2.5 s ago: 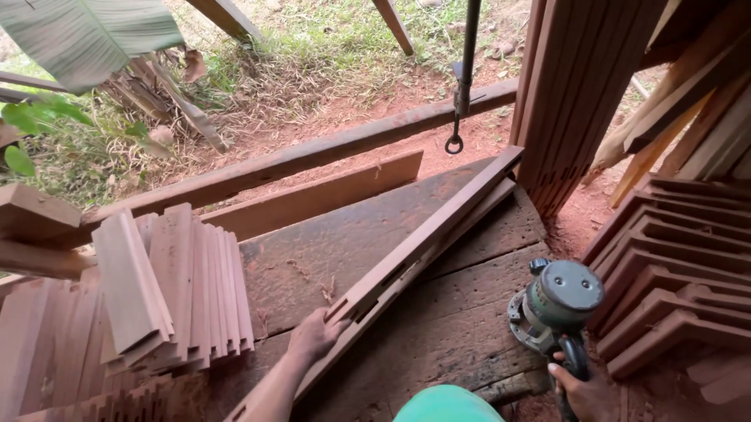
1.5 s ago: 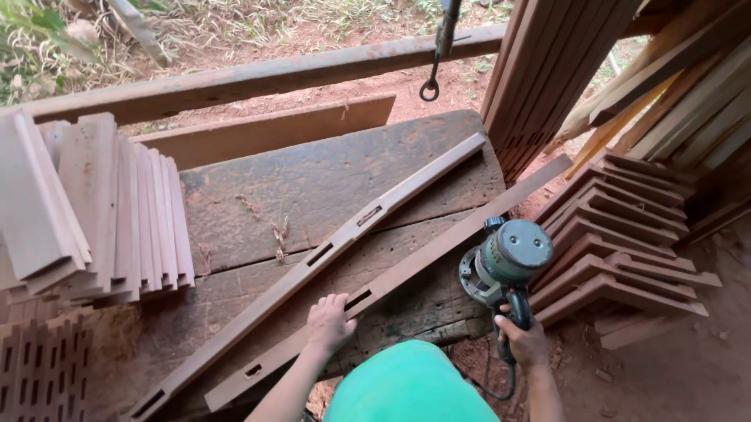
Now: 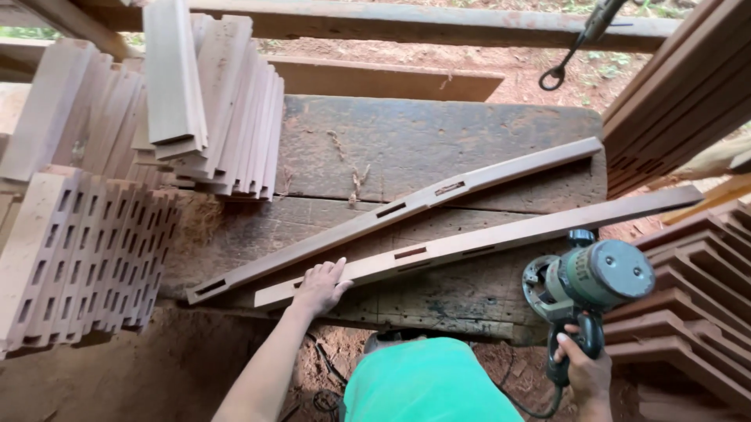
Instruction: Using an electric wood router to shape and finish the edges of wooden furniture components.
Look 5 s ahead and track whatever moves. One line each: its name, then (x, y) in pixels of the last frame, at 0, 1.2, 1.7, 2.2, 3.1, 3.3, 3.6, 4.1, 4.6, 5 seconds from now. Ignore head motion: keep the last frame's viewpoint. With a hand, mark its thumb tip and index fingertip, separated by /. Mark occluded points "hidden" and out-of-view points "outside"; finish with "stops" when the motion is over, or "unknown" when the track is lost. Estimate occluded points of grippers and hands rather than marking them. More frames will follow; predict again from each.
green electric wood router: (590, 287) (568, 274) hidden hidden (577, 296) (576, 295) (561, 298) (555, 292) (568, 294) (566, 294)
long angled wooden chair leg with mortise slots: (458, 246) (470, 249) (444, 282) (377, 306) (360, 182) (208, 223) (182, 331) (350, 258) (404, 269) (423, 279)
left hand: (349, 282)/(341, 258) (471, 263)/(463, 238) (412, 309)/(404, 288) (374, 314)/(371, 294) (336, 275)/(330, 226) (246, 299)/(227, 294) (204, 280)/(126, 314) (346, 266)/(338, 255) (403, 260)/(410, 261) (454, 287)/(445, 266)
right hand: (566, 339)/(568, 330) (551, 334)/(553, 326) unknown

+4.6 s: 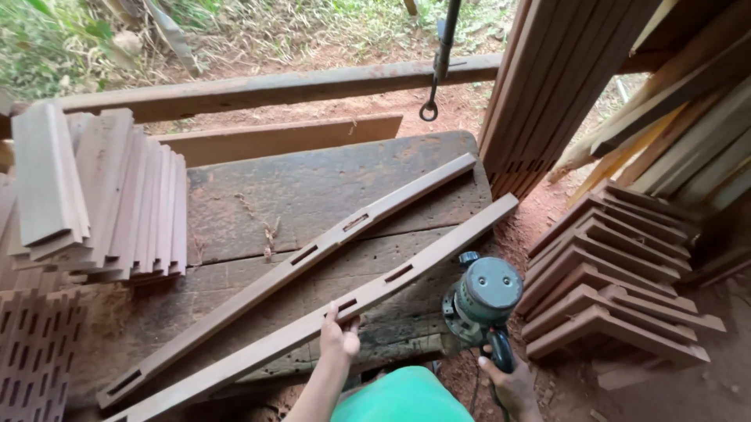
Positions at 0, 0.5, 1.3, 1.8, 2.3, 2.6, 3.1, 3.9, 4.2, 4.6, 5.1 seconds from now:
green electric wood router: (483, 300) (482, 300) (489, 300) (479, 272) (456, 273) (457, 267) (451, 274) (441, 274) (442, 266) (451, 248) (469, 228)
long angled wooden chair leg with mortise slots: (334, 314) (349, 320) (364, 323) (357, 333) (344, 336) (347, 335) (351, 330) (347, 329) (341, 329) (336, 328) (341, 332)
left hand: (331, 305)/(339, 304) (380, 321)/(368, 301) (405, 304)/(395, 282) (403, 306)/(393, 283) (411, 283)/(392, 282) (410, 283)/(394, 282) (407, 286)/(395, 276) (403, 284)/(394, 275) (397, 283)/(389, 278) (393, 283)/(385, 278) (400, 291)/(391, 282)
right hand: (484, 361)/(484, 354) (481, 363)/(482, 354) (476, 359)/(483, 351) (457, 330)/(463, 320) (432, 324)/(434, 320) (430, 323)/(433, 317) (424, 326)/(430, 315) (411, 320)/(418, 313) (414, 311)/(419, 306) (426, 293)/(427, 290) (449, 271)/(453, 269)

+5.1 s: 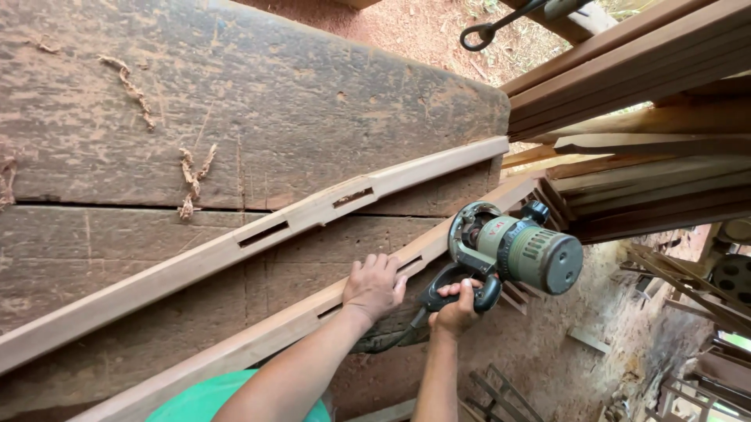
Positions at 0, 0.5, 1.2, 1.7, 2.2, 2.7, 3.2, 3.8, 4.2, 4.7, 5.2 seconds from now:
green electric wood router: (514, 249) (540, 232) (572, 211) (582, 205) (592, 206) (537, 250) (511, 286) (465, 313) (464, 303) (470, 309) (469, 326)
long angled wooden chair leg with mortise slots: (317, 308) (320, 306) (321, 305) (323, 306) (323, 304) (325, 307) (334, 305) (337, 296) (333, 265) (318, 282) (330, 306)
left hand: (403, 282)/(395, 265) (406, 280)/(398, 264) (409, 280)/(403, 262) (408, 281)/(401, 263) (409, 281)/(402, 264) (405, 271)/(403, 264) (413, 266)/(407, 262) (400, 279)/(393, 250) (323, 284)/(323, 258) (337, 288)/(339, 258) (376, 296)/(375, 262)
right hand: (468, 282)/(474, 283) (497, 258)/(501, 262) (530, 236)/(534, 239) (542, 228)/(545, 231) (552, 228)/(554, 230) (479, 276)/(488, 274) (472, 341)/(479, 330) (437, 369)/(439, 358) (435, 356)/(433, 345) (440, 363)/(439, 350) (441, 383)/(445, 363)

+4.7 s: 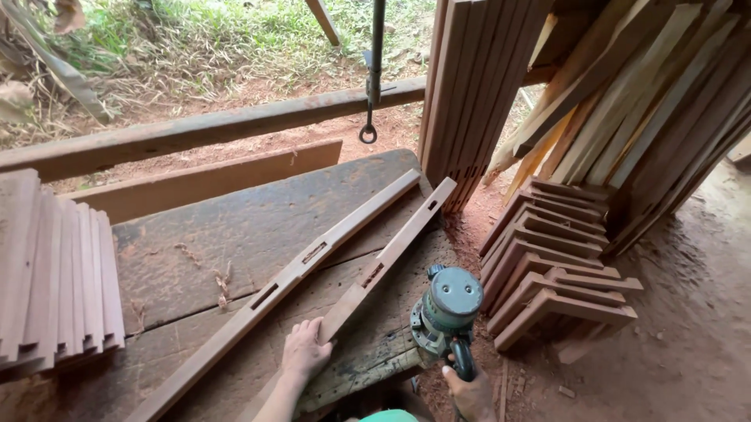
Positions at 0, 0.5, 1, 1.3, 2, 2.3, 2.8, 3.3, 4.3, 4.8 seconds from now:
green electric wood router: (447, 309) (447, 320) (448, 300) (435, 282) (429, 280) (423, 281) (419, 287) (417, 287) (428, 266) (453, 238)
long angled wooden chair leg with mortise slots: (311, 345) (330, 363) (328, 363) (326, 364) (322, 374) stops
left hand: (328, 344)/(321, 320) (364, 337)/(349, 311) (367, 335)/(354, 316) (367, 336)/(353, 317) (363, 338)/(351, 319) (363, 339)/(351, 317) (358, 334)/(351, 316) (357, 332)/(351, 315) (364, 344)/(352, 317) (365, 341)/(354, 314)
right hand: (448, 370)/(448, 363) (449, 384)/(451, 367) (442, 367)/(446, 354) (425, 341)/(427, 332) (411, 333)/(415, 331) (405, 335)/(410, 328) (398, 340)/(403, 331) (395, 340)/(400, 332) (413, 310)/(416, 307) (443, 273)/(445, 273)

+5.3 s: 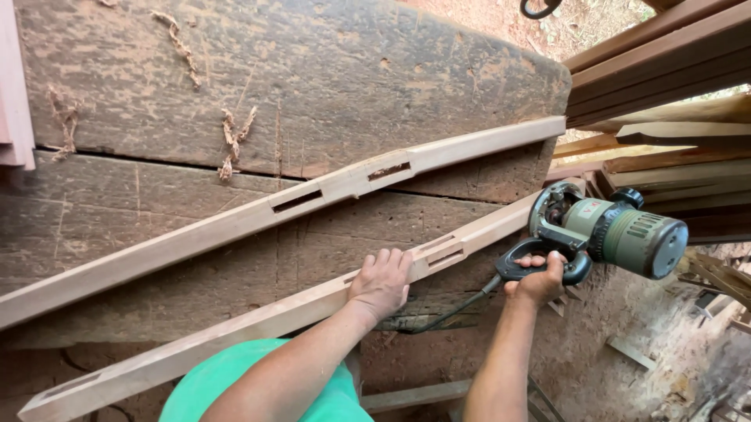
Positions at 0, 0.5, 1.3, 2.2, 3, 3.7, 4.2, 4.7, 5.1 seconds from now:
green electric wood router: (604, 232) (627, 220) (653, 215) (639, 218) (645, 216) (645, 230) (551, 289) (498, 294) (499, 287)
long angled wooden chair leg with mortise slots: (340, 290) (343, 288) (353, 285) (342, 288) (350, 289) (361, 278) (360, 274) (369, 266) (344, 271)
left hand: (403, 287)/(407, 255) (405, 284)/(409, 254) (409, 277)/(414, 247) (404, 282)/(412, 252) (406, 278)/(414, 251) (415, 273)/(422, 244) (412, 271)/(416, 244) (420, 262)/(424, 234) (344, 288)/(344, 256)
right hand: (558, 252)/(560, 256) (581, 240)/(583, 244) (602, 238)/(605, 237) (585, 239)/(589, 242) (593, 232)/(596, 237) (584, 247)/(589, 250) (509, 326)/(515, 323) (463, 343)/(464, 336) (466, 339)/(466, 332)

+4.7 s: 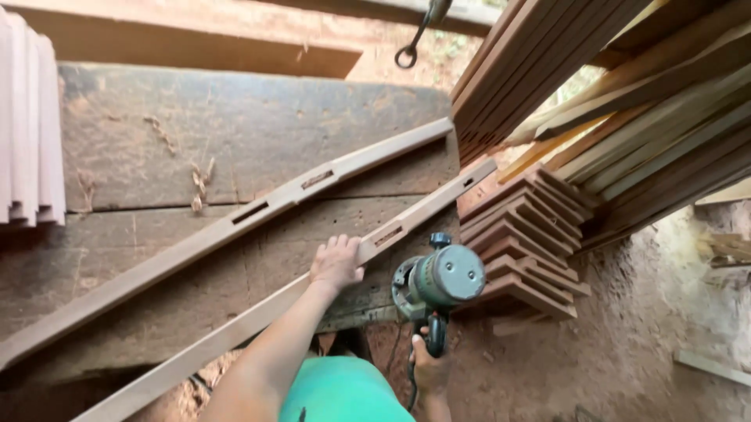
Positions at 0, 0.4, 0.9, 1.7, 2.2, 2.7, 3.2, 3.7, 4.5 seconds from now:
long angled wooden chair leg with mortise slots: (311, 281) (286, 289) (284, 268) (288, 257) (326, 241) (348, 231) (354, 248) (358, 238) (347, 218)
left hand: (358, 268)/(354, 242) (289, 304)/(283, 274) (276, 276)/(266, 261) (149, 355)/(148, 331) (178, 340)/(187, 323) (194, 353)/(203, 320) (198, 361)/(211, 334) (194, 364)/(205, 328) (152, 376)/(145, 351)

